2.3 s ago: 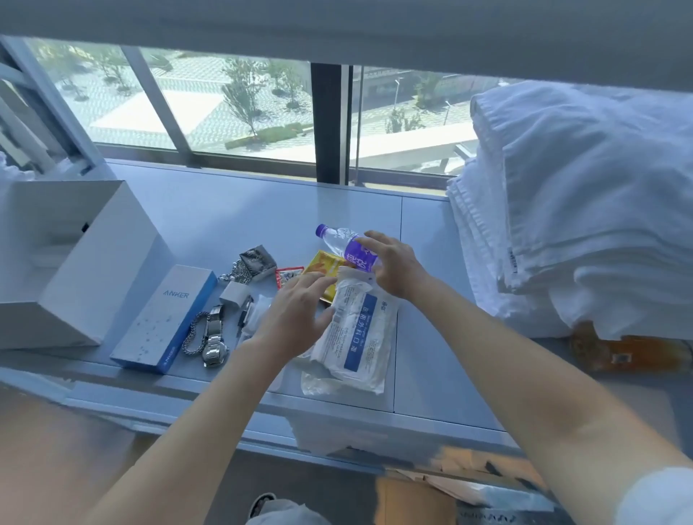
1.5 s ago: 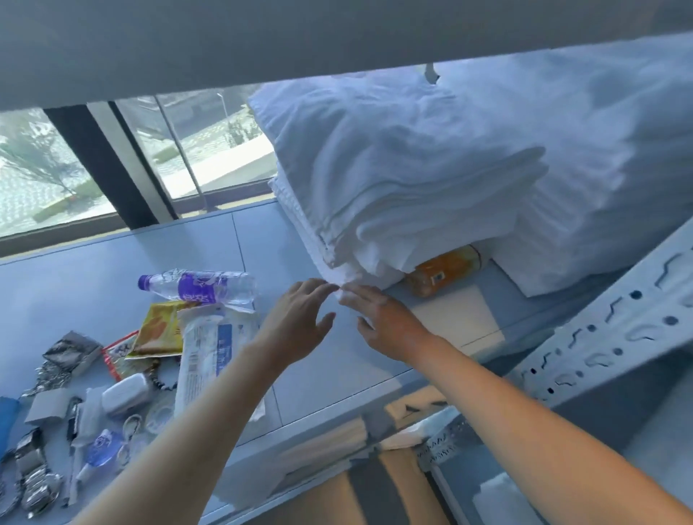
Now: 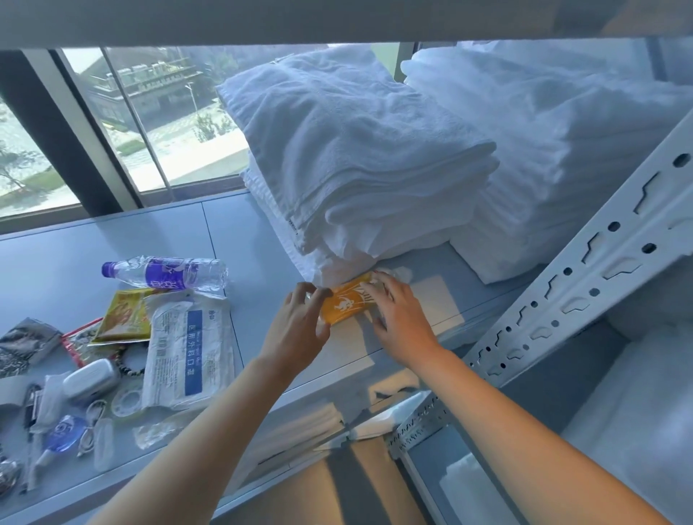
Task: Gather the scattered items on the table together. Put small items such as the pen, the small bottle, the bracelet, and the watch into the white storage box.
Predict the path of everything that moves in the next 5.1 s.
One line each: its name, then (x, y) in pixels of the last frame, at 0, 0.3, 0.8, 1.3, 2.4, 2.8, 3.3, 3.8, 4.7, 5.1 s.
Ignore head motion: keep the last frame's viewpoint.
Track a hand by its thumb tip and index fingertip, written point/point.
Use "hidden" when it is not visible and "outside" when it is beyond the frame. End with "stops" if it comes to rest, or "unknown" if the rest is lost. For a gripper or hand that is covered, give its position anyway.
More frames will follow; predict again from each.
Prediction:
orange juice bottle: (352, 298) (318, 319) (253, 329) (237, 323) stops
left hand: (325, 324)/(329, 297) (301, 354)/(298, 324) (261, 376)/(232, 357) (240, 371)/(219, 342) (106, 388)/(85, 359) outside outside outside outside outside
right hand: (375, 315)/(364, 282) (334, 322)/(325, 299) (267, 332)/(245, 318) (230, 327)/(223, 309) (152, 341)/(122, 325) outside outside outside outside outside

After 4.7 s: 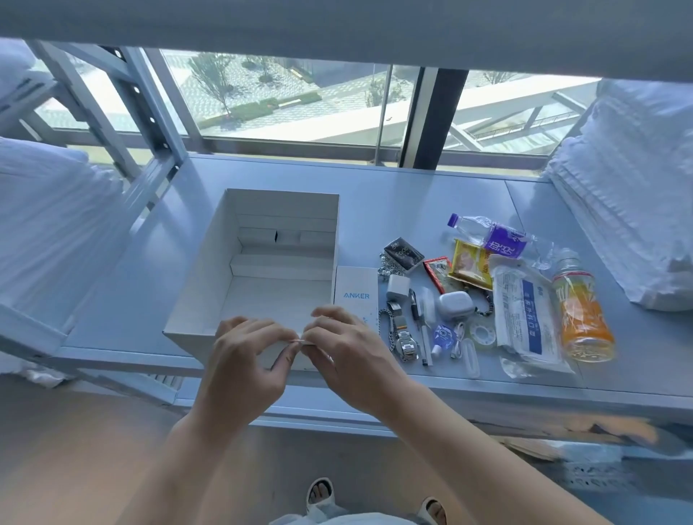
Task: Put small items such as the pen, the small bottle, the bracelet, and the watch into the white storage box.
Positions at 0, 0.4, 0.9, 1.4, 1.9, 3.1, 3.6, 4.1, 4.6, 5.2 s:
pen with black cap: (418, 325) (418, 325) (418, 325) (418, 325) (421, 314) (500, 315) (486, 297) (355, 244) (286, 241) (294, 233)
left hand: (297, 345)/(295, 344) (345, 328)/(343, 326) (414, 346)/(416, 344) (414, 349)/(417, 347) (406, 337)/(414, 333) (470, 315)/(477, 308) (472, 304)/(464, 293) (336, 252)/(339, 241) (268, 252)/(272, 240) (278, 234)/(279, 229)
right hand: (310, 340)/(310, 340) (355, 332)/(349, 316) (432, 355)/(429, 350) (423, 354)/(428, 353) (436, 353)/(430, 330) (529, 330)/(519, 310) (506, 303)/(499, 283) (388, 248)/(380, 235) (314, 248)/(309, 237) (321, 233)/(313, 235)

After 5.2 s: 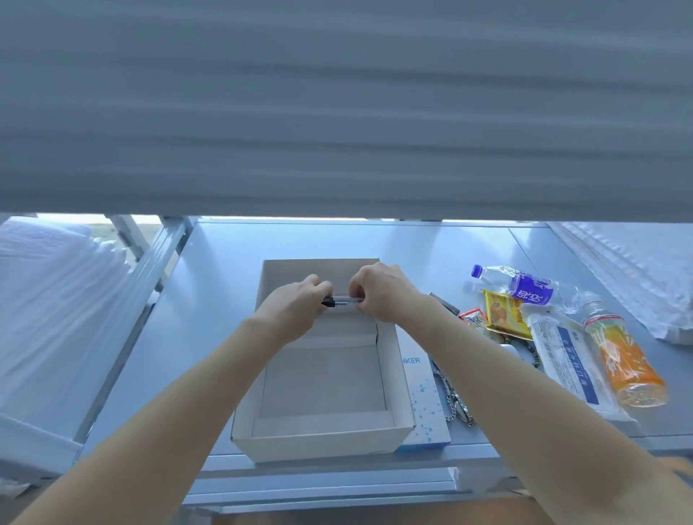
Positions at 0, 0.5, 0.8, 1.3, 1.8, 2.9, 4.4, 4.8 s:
pen with black cap: (342, 302) (343, 315) (350, 319) stops
small blue bottle: (502, 385) (502, 385) (502, 385) (502, 385) (502, 385) (499, 388) (414, 331) (343, 333)
left hand: (320, 302)/(320, 297) (322, 312)/(319, 302) (301, 316)/(306, 315) (361, 302)/(368, 295) (458, 317)/(462, 310) (494, 398)/(492, 377) (417, 342)/(419, 316) (349, 344)/(343, 306)
right hand: (368, 299)/(361, 302) (372, 300)/(356, 294) (362, 310)/(355, 300) (403, 312)/(395, 296) (496, 330)/(488, 318) (507, 403)/(516, 392) (444, 331)/(443, 332) (355, 341)/(351, 328)

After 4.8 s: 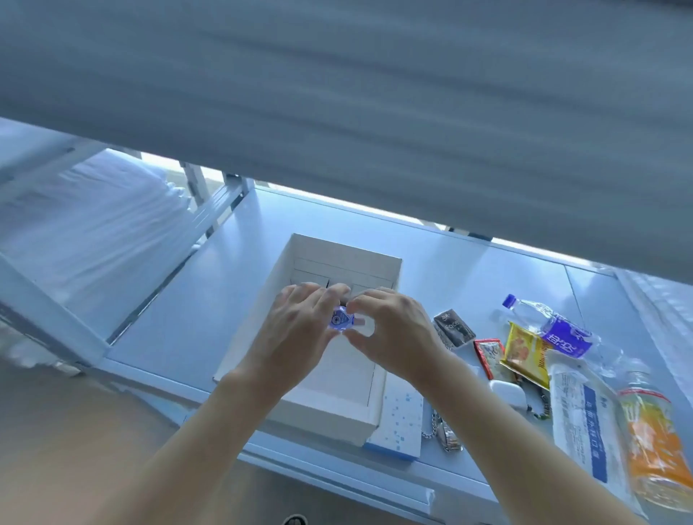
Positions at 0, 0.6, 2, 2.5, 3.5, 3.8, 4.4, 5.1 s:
small blue bottle: (343, 319) (310, 308) (304, 294) (297, 293) stops
silver charm bracelet: hidden (435, 339) (435, 339) (435, 339) (435, 339) (435, 339) (434, 336) (511, 353)
left hand: (341, 330)/(344, 292) (280, 314)/(287, 285) (266, 308)/(270, 278) (352, 313)/(360, 284) (461, 349)/(464, 341) (429, 334)/(439, 333) (432, 330)/(441, 331) (524, 358)/(527, 362)
right hand: (347, 329)/(347, 315) (318, 315)/(315, 309) (326, 292)/(317, 293) (390, 311)/(380, 309) (539, 396)/(527, 388) (525, 395)/(512, 383) (542, 398)/(527, 386) (532, 380)/(534, 356)

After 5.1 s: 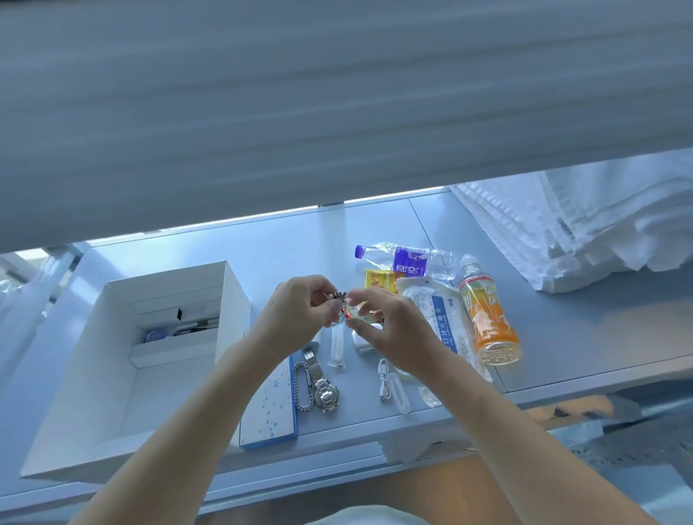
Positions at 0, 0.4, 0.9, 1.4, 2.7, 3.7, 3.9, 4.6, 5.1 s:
silver charm bracelet: (340, 302) (350, 314) (356, 308) (374, 288) (338, 315) (184, 304) (179, 301) (201, 321) (200, 325)
left hand: (335, 304)/(336, 306) (347, 316)/(345, 323) (357, 324)/(361, 301) (339, 299)/(344, 295) (310, 309)/(321, 305) (137, 319)/(141, 319) (133, 315)/(141, 315) (158, 321)/(175, 321) (150, 314)/(169, 313)
right hand: (350, 319)/(347, 298) (355, 321)/(359, 317) (359, 299)/(364, 296) (406, 280)/(413, 280) (343, 333)/(341, 314) (190, 307)/(181, 303) (187, 303)/(179, 303) (219, 303)/(210, 304) (225, 298)/(222, 290)

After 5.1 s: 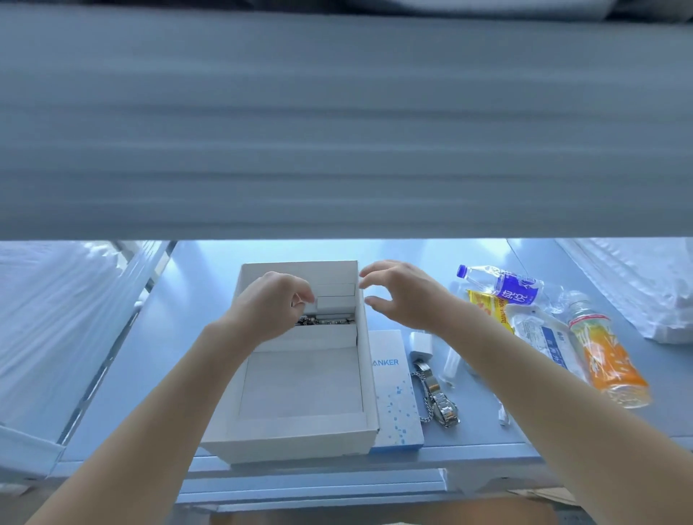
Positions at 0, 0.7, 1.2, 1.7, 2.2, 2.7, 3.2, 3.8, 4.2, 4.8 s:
dark beaded bracelet: (515, 355) (515, 355) (515, 355) (515, 355) (512, 355) (529, 335) (450, 322) (319, 316) (299, 305) (300, 317)
left hand: (294, 301)/(310, 304) (415, 316)/(428, 314) (481, 356)/(487, 354) (469, 387)/(471, 376) (466, 383)/(467, 376) (491, 355)/(493, 331) (443, 331)/(457, 306) (310, 320)/(322, 314) (282, 307)/(287, 313) (267, 309)/(270, 318)
right hand: (369, 297)/(363, 288) (470, 317)/(460, 309) (528, 351)/(517, 345) (528, 389)/(516, 380) (516, 358)/(509, 360) (527, 326)/(527, 324) (462, 314)/(463, 310) (349, 306)/(341, 308) (326, 299)/(317, 307) (330, 301)/(318, 307)

